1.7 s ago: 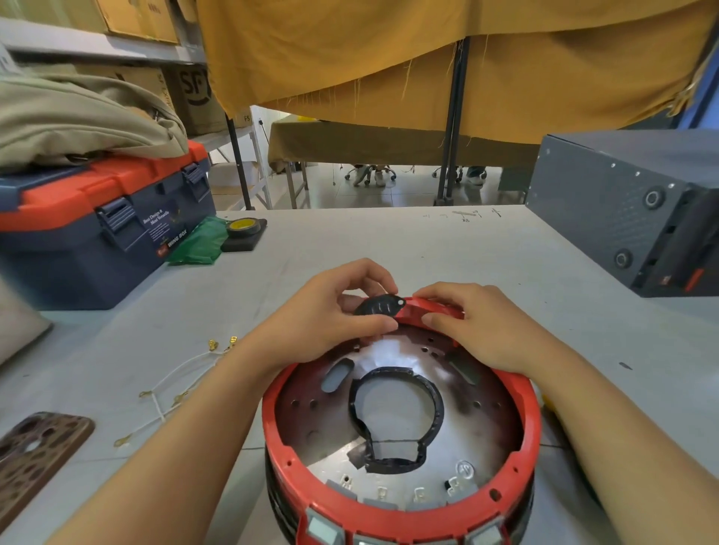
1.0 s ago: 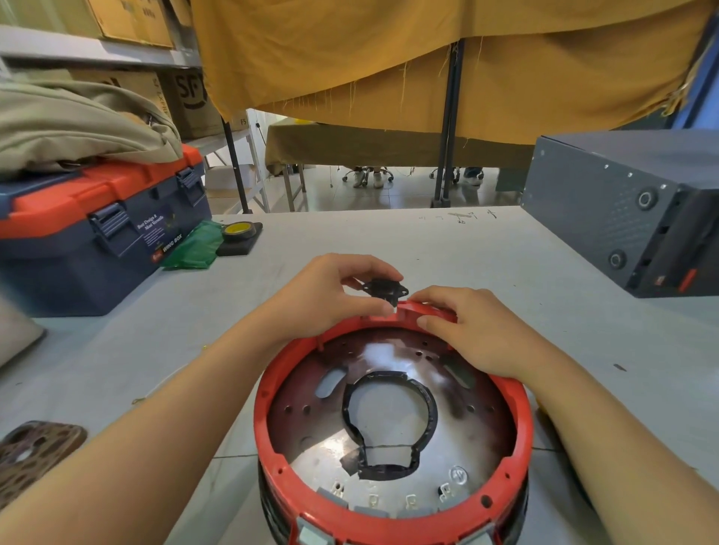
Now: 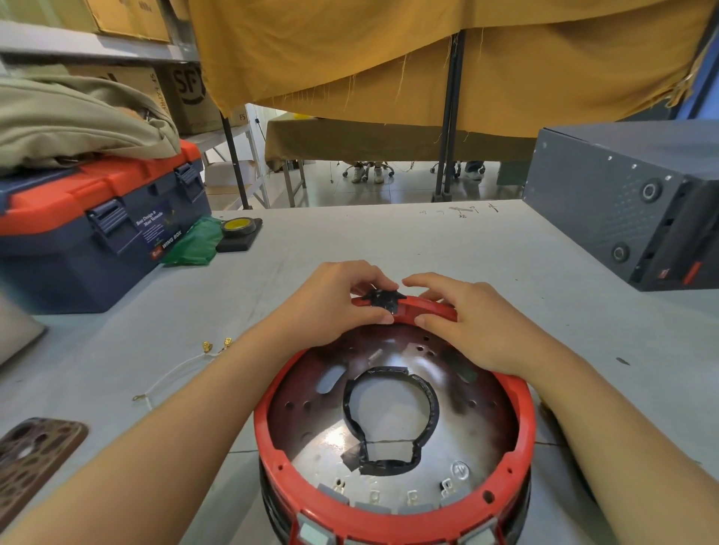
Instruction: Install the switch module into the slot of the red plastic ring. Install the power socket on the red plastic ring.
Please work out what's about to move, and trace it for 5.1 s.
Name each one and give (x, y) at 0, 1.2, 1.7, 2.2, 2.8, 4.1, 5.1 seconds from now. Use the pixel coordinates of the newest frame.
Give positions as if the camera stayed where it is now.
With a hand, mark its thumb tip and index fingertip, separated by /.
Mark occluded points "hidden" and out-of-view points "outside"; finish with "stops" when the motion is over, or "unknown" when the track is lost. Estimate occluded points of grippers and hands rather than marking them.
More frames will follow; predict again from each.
black power socket: (385, 301) (382, 304) (380, 305) (382, 307) (383, 308) (404, 312) (387, 298)
red plastic ring on round metal base: (394, 429) (394, 431) (395, 432) (394, 431) (394, 433) (391, 418) (405, 402)
bunch of white wires with brass terminals: (178, 371) (178, 371) (178, 371) (178, 371) (178, 371) (178, 371) (213, 365)
left hand: (394, 314)/(398, 286) (397, 318)/(395, 302) (398, 319)/(397, 303) (397, 325)/(397, 302) (392, 319)/(390, 303) (253, 331)/(266, 319) (227, 350)/(228, 330)
right hand: (411, 312)/(395, 280) (404, 327)/(375, 295) (403, 322)/(376, 301) (400, 325)/(376, 298) (401, 325)/(382, 304) (431, 332)/(403, 298) (418, 316)/(386, 291)

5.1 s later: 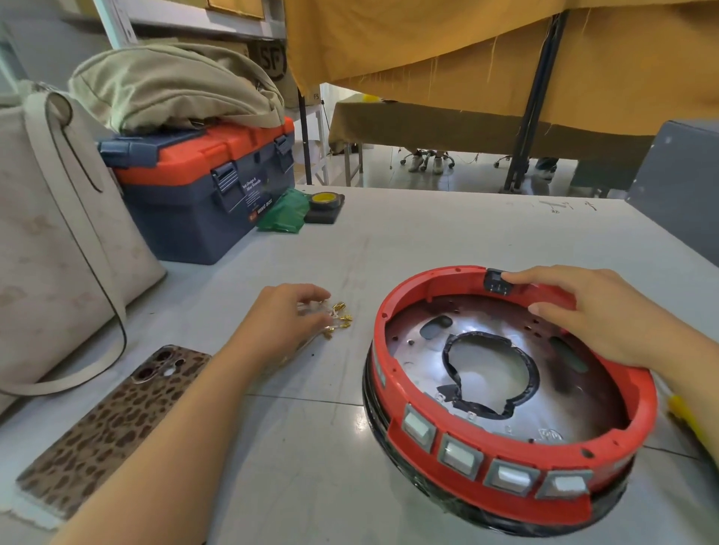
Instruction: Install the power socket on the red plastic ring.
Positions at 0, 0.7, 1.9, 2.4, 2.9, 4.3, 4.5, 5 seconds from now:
bunch of white wires with brass terminals: (327, 323) (328, 320) (258, 329) (260, 331) (301, 361) (320, 291) (321, 287) (314, 292)
left hand: (331, 312)/(330, 294) (322, 322)/(332, 325) (342, 309)/(346, 312) (343, 306)/(350, 305) (340, 293)/(345, 297) (350, 282)/(349, 283) (356, 283)/(340, 261) (340, 285)/(329, 237)
right hand: (529, 304)/(499, 275) (529, 306)/(498, 276) (527, 306)/(498, 275) (528, 306)/(498, 275) (526, 305)/(498, 276) (352, 274)/(335, 277) (346, 278)/(333, 270) (367, 252)/(354, 251)

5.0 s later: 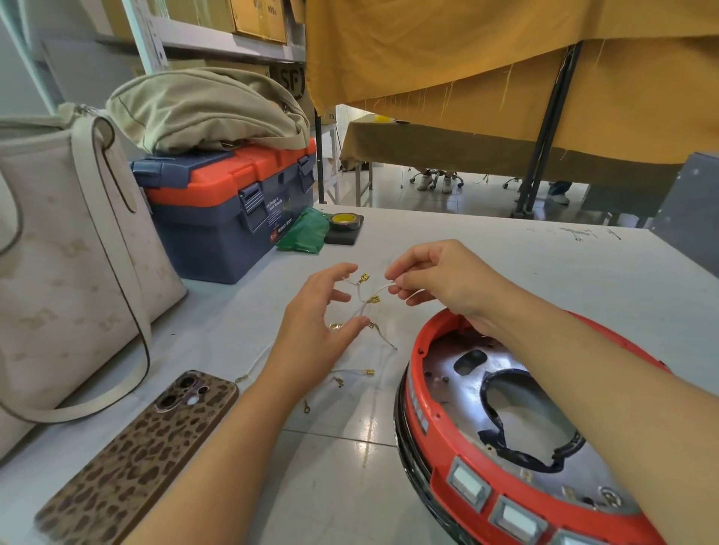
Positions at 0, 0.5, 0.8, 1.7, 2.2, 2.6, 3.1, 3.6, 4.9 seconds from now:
black power socket: hidden hidden hidden hidden hidden (550, 321) (549, 327) (601, 358) (615, 390)
red plastic ring on round metal base: (539, 433) (539, 433) (539, 433) (539, 433) (539, 433) (539, 433) (535, 444) (524, 451) (524, 457)
bunch of white wires with brass terminals: (343, 320) (343, 314) (339, 308) (344, 331) (288, 356) stops
white wire with ring terminal: (388, 288) (390, 273) (396, 263) (411, 296) (470, 302) (460, 358) (517, 332) (532, 348) (551, 383)
left hand: (371, 315)/(361, 265) (362, 306)/(361, 283) (349, 291)/(349, 272) (372, 275)/(383, 267) (488, 299)/(490, 291) (505, 305)/(520, 309) (522, 332)/(528, 336) (532, 344)/(536, 349) (578, 378)/(592, 384)
right hand: (399, 281)/(387, 281) (409, 265)/(399, 259) (420, 253)/(409, 250) (446, 264)/(440, 262) (496, 295)/(485, 280) (566, 286)/(546, 266) (571, 320)/(545, 308) (627, 356)/(613, 350) (591, 337)/(557, 324)

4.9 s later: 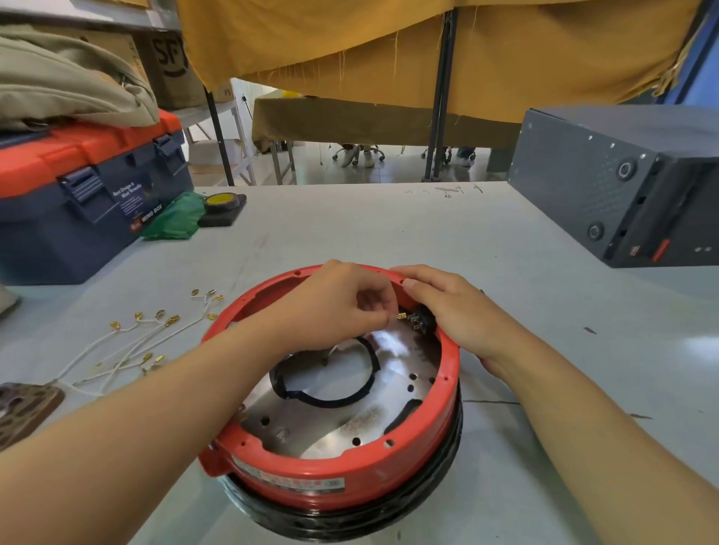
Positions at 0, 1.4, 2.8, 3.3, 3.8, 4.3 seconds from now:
white wire with ring terminal: (365, 324) (377, 320) (382, 316) (385, 318) stops
left hand: (388, 315)/(398, 318) (393, 314)/(400, 320) (399, 312)/(402, 318) stops
right hand: (404, 277)/(379, 270) (411, 282)/(384, 269) (416, 286)/(380, 275) (411, 284)/(381, 277) (412, 281)/(388, 287) (415, 283)/(388, 289)

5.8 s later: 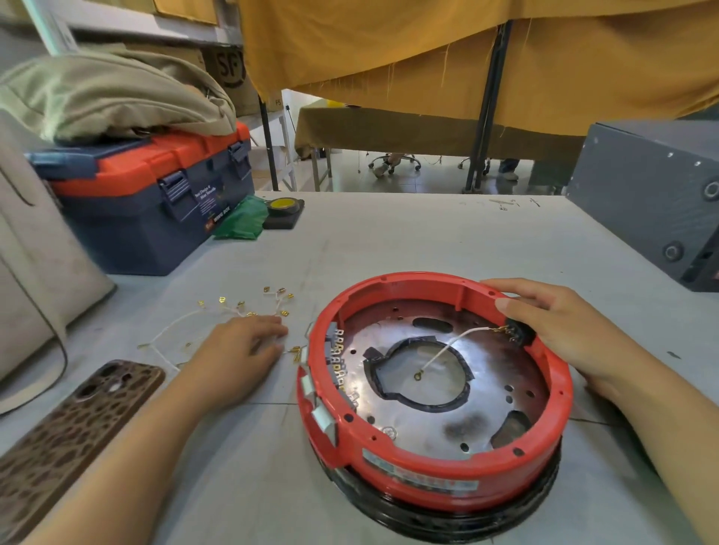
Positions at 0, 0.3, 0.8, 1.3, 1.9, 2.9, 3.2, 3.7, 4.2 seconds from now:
red plastic ring on round metal base: (434, 393) (439, 394) (445, 389) (448, 389) (451, 387) stops
bunch of white wires with brass terminals: (216, 316) (216, 316) (216, 316) (237, 328) (256, 319) (250, 337) stops
left hand: (281, 338)/(290, 324) (288, 338)/(299, 326) (212, 339)/(238, 334) (249, 354)/(251, 351) (265, 331)/(274, 325) (281, 318)/(282, 302) (292, 332)/(300, 331) (312, 331)/(319, 324) (299, 326)/(297, 329)

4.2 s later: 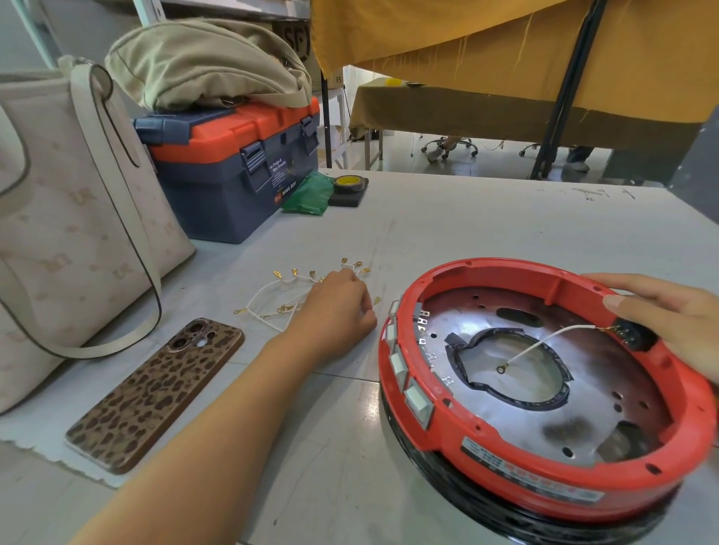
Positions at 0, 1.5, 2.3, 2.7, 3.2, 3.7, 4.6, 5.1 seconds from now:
black power socket: (633, 334) (633, 334) (628, 334) (622, 332) (618, 340) (606, 334) stops
red plastic ring on round metal base: (541, 388) (540, 388) (531, 387) (505, 387) (502, 389) (492, 384) stops
white wire with brass connector: (373, 305) (372, 275) (371, 280) (410, 252) (579, 315) (590, 324) (593, 328) hidden
left hand: (371, 304)/(368, 307) (369, 277)/(380, 267) (378, 287)/(384, 265) (412, 258)/(425, 241) (576, 310)/(580, 315) (589, 320)/(592, 326) (591, 324)/(592, 334) (593, 322)/(597, 332)
right hand: (619, 305)/(581, 273) (610, 301)/(581, 274) (598, 299)/(575, 279) (601, 287)/(575, 283) (606, 296)/(576, 288) (599, 293)/(571, 288) stops

